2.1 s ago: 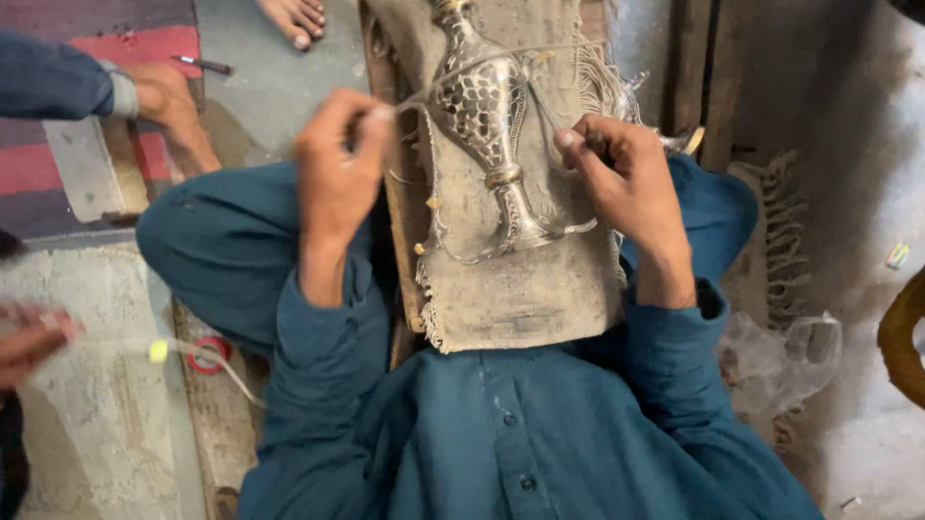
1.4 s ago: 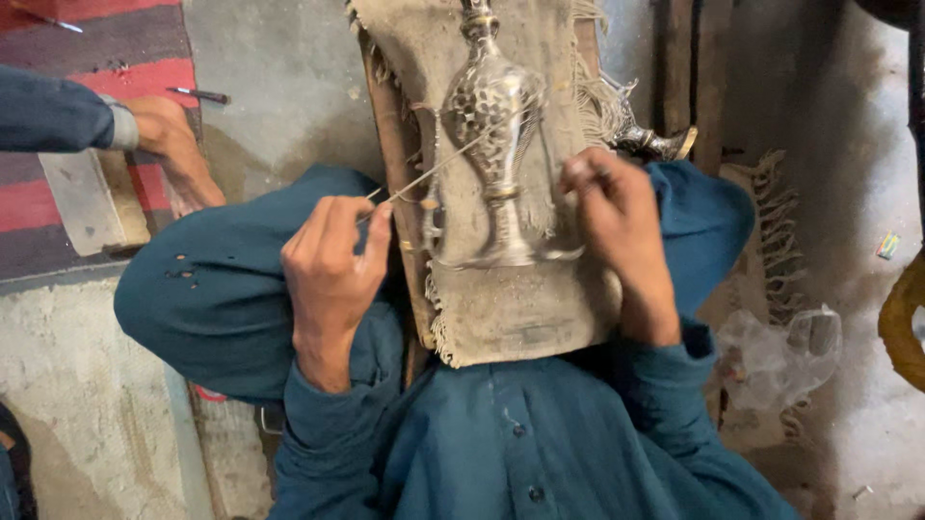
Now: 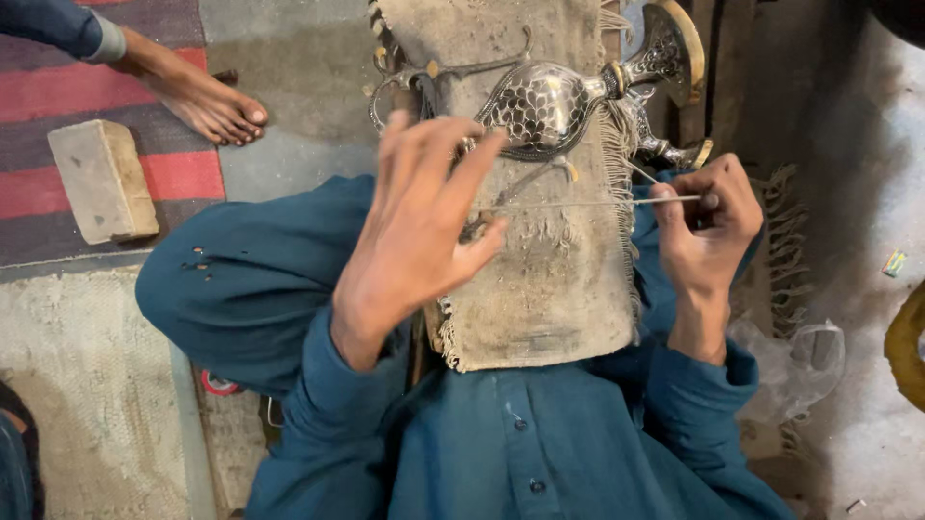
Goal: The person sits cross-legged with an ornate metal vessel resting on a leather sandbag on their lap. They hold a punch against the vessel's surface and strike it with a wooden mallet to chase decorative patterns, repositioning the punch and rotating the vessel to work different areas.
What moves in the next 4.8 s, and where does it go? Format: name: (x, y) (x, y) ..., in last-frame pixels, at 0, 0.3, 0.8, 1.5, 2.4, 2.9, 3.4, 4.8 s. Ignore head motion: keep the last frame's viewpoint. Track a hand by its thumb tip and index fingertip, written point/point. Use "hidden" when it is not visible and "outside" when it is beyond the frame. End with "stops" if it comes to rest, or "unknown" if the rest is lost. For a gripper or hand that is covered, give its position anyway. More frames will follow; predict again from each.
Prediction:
ornate silver metal vessel: (532, 110) (542, 111) (568, 119) stops
thin grey cord: (571, 204) (569, 220) (569, 199) (575, 153) (540, 170) (519, 169) (542, 151) (554, 158)
left hand: (490, 212)/(489, 130) (508, 146)/(505, 115) (334, 158)/(309, 134) (432, 122)/(424, 111) (431, 191)/(419, 192) (466, 197)/(459, 190) (509, 184)/(508, 167) (529, 172)/(526, 153)
right hand: (662, 182)/(680, 204) (636, 200)/(657, 205) (682, 158)/(703, 159) (702, 157)/(737, 179) (641, 2)/(641, 6) outside (635, 73)/(630, 71) (559, 62)/(551, 44)

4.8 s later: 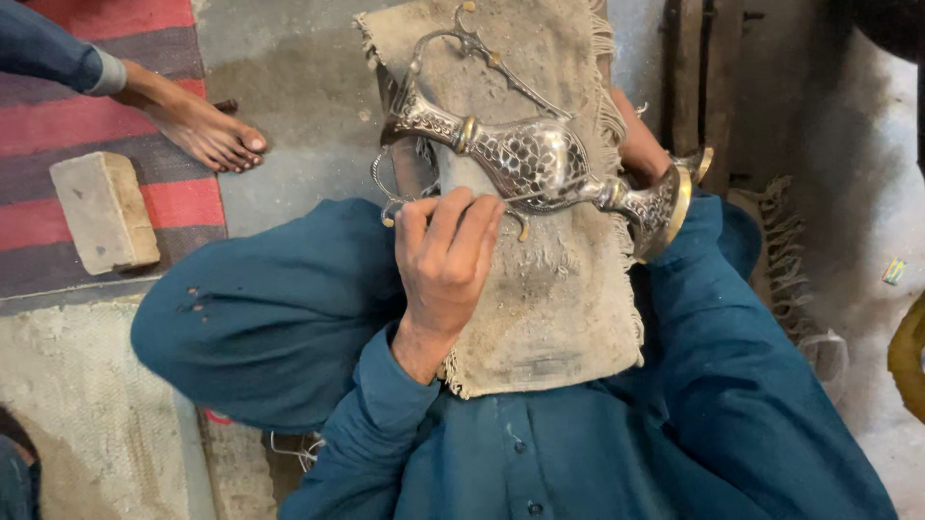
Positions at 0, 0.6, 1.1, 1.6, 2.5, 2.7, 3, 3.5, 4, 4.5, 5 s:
ornate silver metal vessel: (535, 162) (535, 162) (535, 162) (535, 162) (535, 162) (535, 162) (512, 167) stops
thin grey cord: (523, 196) (545, 198) (543, 202) (547, 198) (501, 206) stops
dark metal punch: hidden hidden hidden hidden (599, 89) (524, 91) (497, 87) stops
wooden mallet stick: hidden hidden hidden hidden (397, 297) (316, 263) (297, 192) (301, 100) (302, 86) (327, 86) (326, 81)
left hand: (498, 212)/(492, 196) (497, 209)/(490, 195) (498, 210)/(489, 193) (502, 203)/(491, 191) (412, 302)/(385, 255) (343, 289)/(317, 247) (334, 264)/(312, 219) (288, 164)/(265, 78) (285, 121)/(289, 67) (291, 124)/(288, 79) (295, 118)/(294, 78)
right hand: (530, 96)/(524, 75) (541, 96)/(540, 68) (552, 113)/(553, 85) (592, 137)/(603, 108) (601, 110)/(604, 82) (511, 123)/(526, 79) (486, 122)/(493, 80) (485, 114)/(495, 67) (485, 117)/(492, 71) (489, 115)/(491, 64) (486, 119)/(485, 69)

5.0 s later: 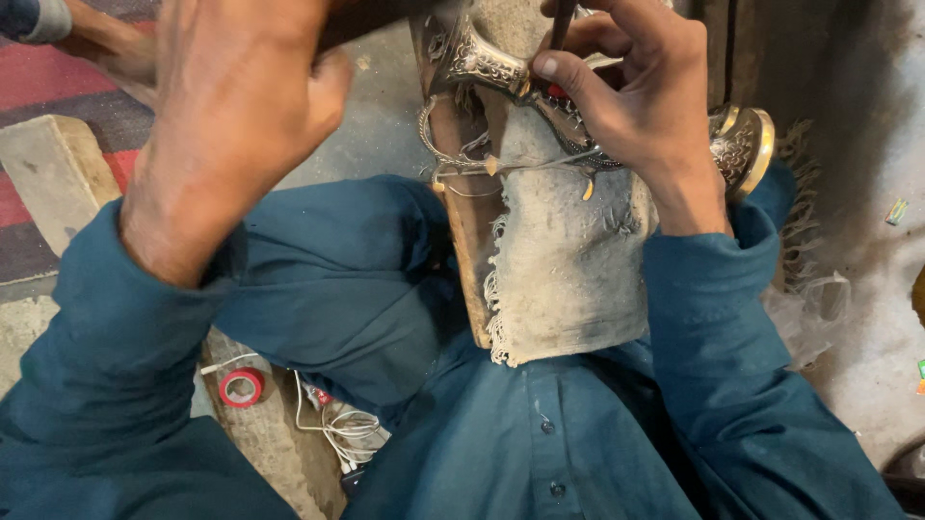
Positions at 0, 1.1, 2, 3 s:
wooden mallet stick: (361, 17) (308, 15) (351, 11) (364, 61)
left hand: (324, 67)/(323, 14) (333, 48)/outside (316, 47)/outside (355, 139)/(333, 27)

